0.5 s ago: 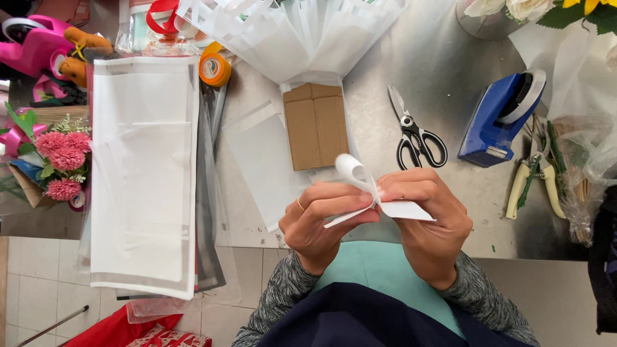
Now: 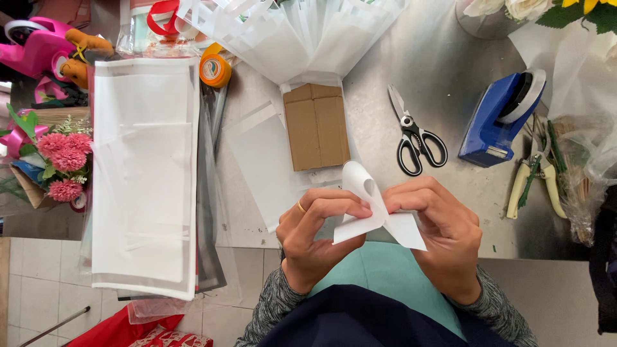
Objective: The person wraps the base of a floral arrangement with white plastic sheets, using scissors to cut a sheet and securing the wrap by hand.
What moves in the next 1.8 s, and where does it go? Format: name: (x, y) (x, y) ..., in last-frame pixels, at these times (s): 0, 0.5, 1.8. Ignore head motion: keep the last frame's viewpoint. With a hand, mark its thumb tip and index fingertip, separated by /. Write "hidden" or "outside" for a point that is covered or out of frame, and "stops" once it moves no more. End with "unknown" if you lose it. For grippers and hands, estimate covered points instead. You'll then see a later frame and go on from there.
left hand: (369, 209)/(361, 215) (377, 226)/(364, 225) (363, 222)/(333, 199)
right hand: (377, 221)/(384, 215) (385, 224)/(384, 227) (376, 219)/(379, 201)

